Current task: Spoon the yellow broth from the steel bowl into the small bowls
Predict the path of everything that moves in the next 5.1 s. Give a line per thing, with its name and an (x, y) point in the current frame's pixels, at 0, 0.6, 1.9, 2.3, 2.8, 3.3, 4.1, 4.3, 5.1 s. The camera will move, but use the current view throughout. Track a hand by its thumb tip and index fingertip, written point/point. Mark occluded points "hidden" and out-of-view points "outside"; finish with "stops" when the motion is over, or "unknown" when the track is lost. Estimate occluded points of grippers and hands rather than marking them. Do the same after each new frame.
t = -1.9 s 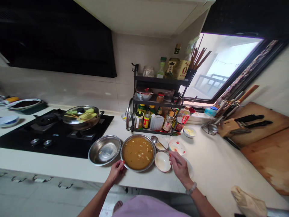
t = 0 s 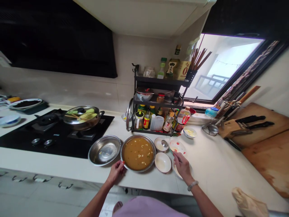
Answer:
steel ladle with dark handle: (171, 150) (171, 150) (163, 153) (169, 150) (172, 147) (160, 153) (167, 151) (171, 149) (164, 152)
right hand: (173, 155)/(172, 153) (180, 151)/(179, 151) (172, 153)/(169, 153) (179, 151)/(177, 150) (178, 158)/(175, 153) (167, 159)/(163, 156) (178, 152)/(175, 152) (182, 151)/(180, 151) (171, 160)/(168, 156)

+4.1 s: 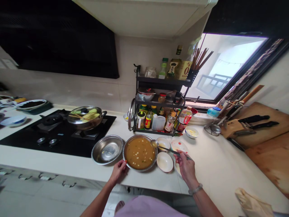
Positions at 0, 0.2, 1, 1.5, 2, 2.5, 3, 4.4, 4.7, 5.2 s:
steel ladle with dark handle: (169, 150) (173, 149) (166, 152) (163, 154) (172, 149) (174, 147) (161, 156) (176, 149) (174, 147) (162, 156)
right hand: (180, 151)/(177, 151) (184, 150)/(182, 150) (174, 159)/(170, 155) (173, 154)/(170, 154) (183, 150)/(180, 150) (180, 159)/(176, 154) (167, 160)/(164, 157) (183, 154)/(181, 152) (180, 158)/(177, 153) (170, 158)/(167, 156)

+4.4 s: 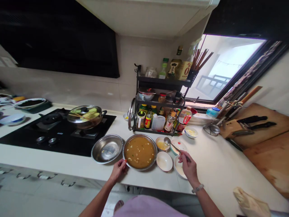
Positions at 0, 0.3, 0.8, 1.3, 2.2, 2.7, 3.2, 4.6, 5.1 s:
steel ladle with dark handle: (176, 148) (174, 147) (162, 155) (165, 155) (176, 146) (167, 151) (161, 153) (174, 146) (152, 157)
right hand: (182, 154)/(180, 151) (180, 157)/(176, 152) (169, 157)/(167, 155) (175, 154)/(173, 154) (182, 156)/(180, 151) (175, 156)/(172, 153) (170, 156)/(167, 154) (181, 157)/(178, 152) (158, 163)/(153, 160)

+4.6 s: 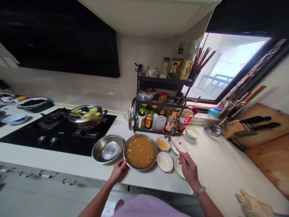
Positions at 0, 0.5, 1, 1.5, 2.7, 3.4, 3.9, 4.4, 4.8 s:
steel ladle with dark handle: (175, 146) (152, 157) (161, 156) (161, 152) (151, 157) (159, 155) (161, 156) (164, 154) (170, 149)
right hand: (182, 157)/(178, 153) (159, 163)/(153, 161) (165, 156)/(162, 155) (168, 156)/(165, 153) (158, 158)/(154, 157) (165, 161)/(160, 157) (171, 155)/(167, 154) (174, 153)/(171, 153) (182, 150)/(180, 150)

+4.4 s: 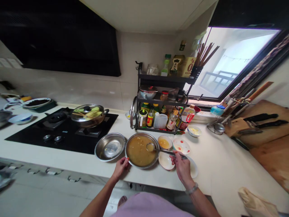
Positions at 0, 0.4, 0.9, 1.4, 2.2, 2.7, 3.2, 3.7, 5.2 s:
steel ladle with dark handle: (165, 152) (172, 147) (177, 146) (162, 152) (159, 151) (167, 149) (178, 147) (166, 148) (165, 151)
right hand: (176, 151)/(173, 152) (184, 148)/(182, 149) (183, 153)/(181, 149) (167, 157)/(163, 153) (168, 151)/(166, 151) (179, 149)/(176, 149) (186, 149)/(184, 148) (175, 154)/(171, 150) (175, 151)/(172, 151)

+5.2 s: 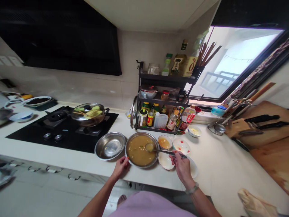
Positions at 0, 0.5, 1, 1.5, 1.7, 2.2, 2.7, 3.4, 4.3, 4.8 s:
steel ladle with dark handle: (165, 151) (177, 146) (179, 144) (163, 153) (161, 155) (165, 152) (178, 147) (167, 150) (165, 151) (177, 147)
right hand: (175, 151)/(173, 151) (188, 146)/(186, 147) (185, 154)/(182, 150) (170, 157)/(167, 155) (170, 156)/(166, 154) (176, 152)/(174, 152) (187, 148)/(186, 148) (174, 156)/(171, 152) (175, 151)/(173, 151) (187, 148)/(185, 148)

